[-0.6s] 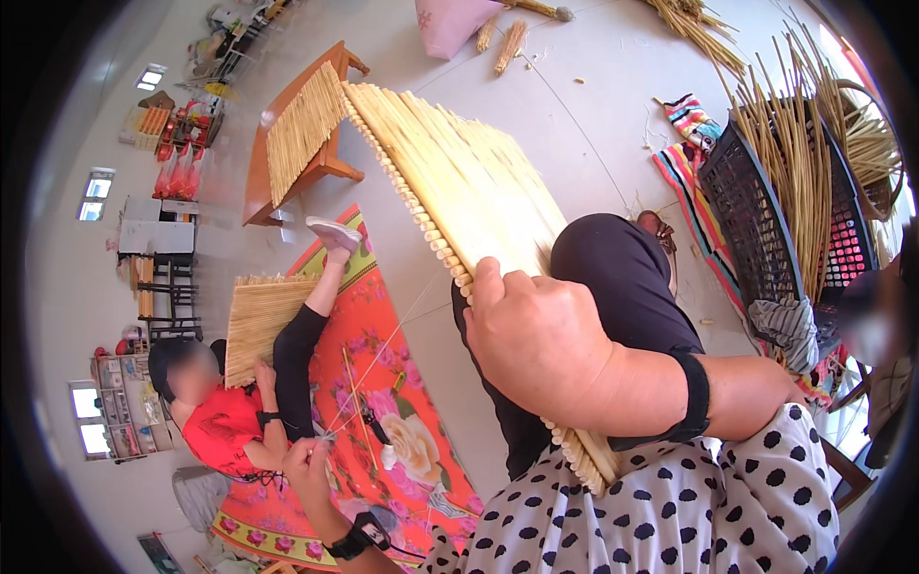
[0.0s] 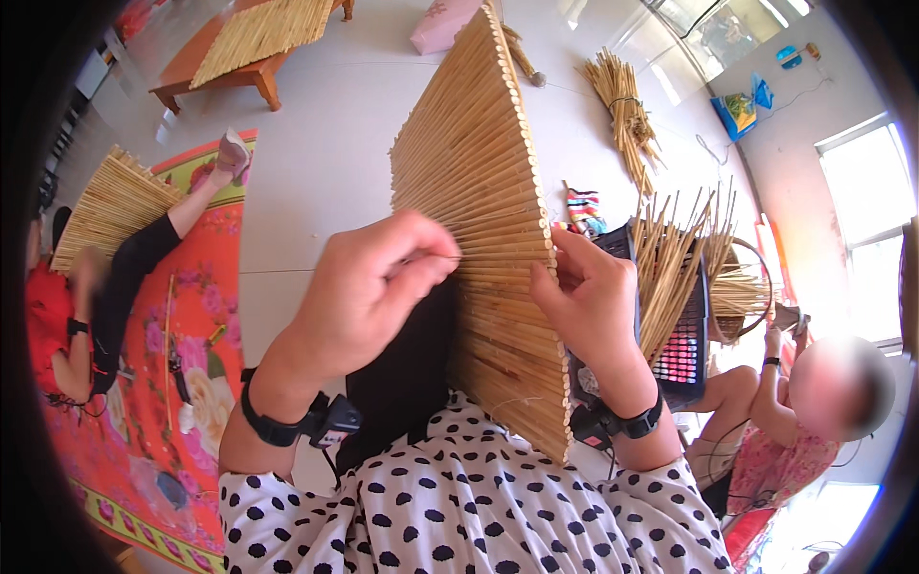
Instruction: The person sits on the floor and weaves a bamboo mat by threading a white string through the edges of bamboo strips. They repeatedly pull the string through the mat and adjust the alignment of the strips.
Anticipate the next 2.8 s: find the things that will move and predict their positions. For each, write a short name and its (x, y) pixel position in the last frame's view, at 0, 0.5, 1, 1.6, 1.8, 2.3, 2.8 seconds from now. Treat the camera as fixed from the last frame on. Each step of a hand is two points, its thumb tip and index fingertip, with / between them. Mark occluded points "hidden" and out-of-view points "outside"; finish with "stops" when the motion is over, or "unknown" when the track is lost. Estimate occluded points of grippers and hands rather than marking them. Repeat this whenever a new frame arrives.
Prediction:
bamboo strip mat: (485, 230) (506, 204) (508, 201) (492, 185) (478, 195) (366, 232) (354, 244)
white string with needle: (465, 258) (527, 234) (529, 227) (526, 235) (509, 238) (354, 287) (320, 326)
left hand: (440, 260)/(442, 257) (497, 241)/(498, 233) (493, 238)/(500, 232) (491, 242)/(493, 237) (478, 244)/(480, 240) (346, 303)/(341, 299) (305, 342)/(308, 332)
right hand: (533, 265)/(546, 233) (557, 284)/(569, 246) (556, 287)/(569, 245) (549, 296)/(559, 249) (535, 295)/(542, 249) (423, 326)/(431, 312) (402, 336)/(400, 308)

